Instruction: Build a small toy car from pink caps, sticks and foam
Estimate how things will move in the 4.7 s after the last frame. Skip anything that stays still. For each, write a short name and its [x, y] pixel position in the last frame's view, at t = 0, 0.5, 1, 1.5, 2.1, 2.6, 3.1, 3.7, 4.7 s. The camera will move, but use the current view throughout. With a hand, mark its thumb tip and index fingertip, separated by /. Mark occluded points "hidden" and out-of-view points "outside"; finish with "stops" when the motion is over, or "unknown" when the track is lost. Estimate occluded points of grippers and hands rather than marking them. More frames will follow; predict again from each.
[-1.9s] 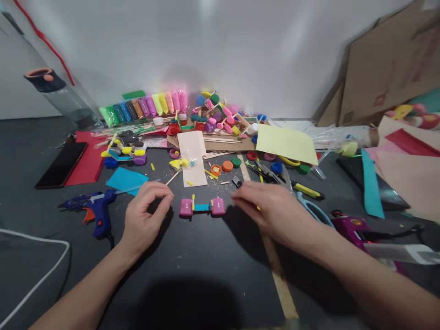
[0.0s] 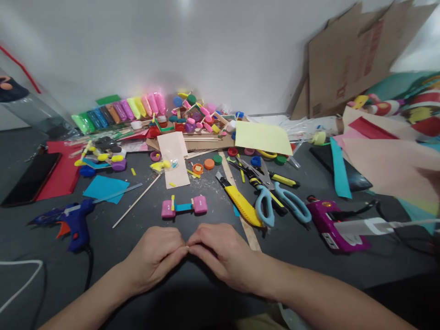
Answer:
long wooden stick: [136, 201] [136, 201] [136, 201] [135, 197] [186, 237] [194, 261] [186, 273] [185, 269] [206, 279]
short wooden stick piece: hidden [190, 245] [186, 243] [184, 246] [200, 227] [199, 228] [187, 238] [186, 235] [189, 245]
left hand: [186, 245]/[181, 262] [186, 241]/[185, 252] [147, 197]/[148, 196] [134, 199]/[133, 205] [177, 249]/[181, 255] [198, 263]/[197, 274] [190, 242]/[193, 236] [189, 237]/[190, 237] [186, 234]/[174, 256]
right hand: [190, 248]/[189, 252] [187, 245]/[194, 255] [187, 243]/[191, 252] [186, 247]/[188, 254] [202, 229]/[200, 233] [196, 229]/[198, 242] [177, 245]/[193, 256] [179, 242]/[195, 257] [187, 248]/[200, 259]

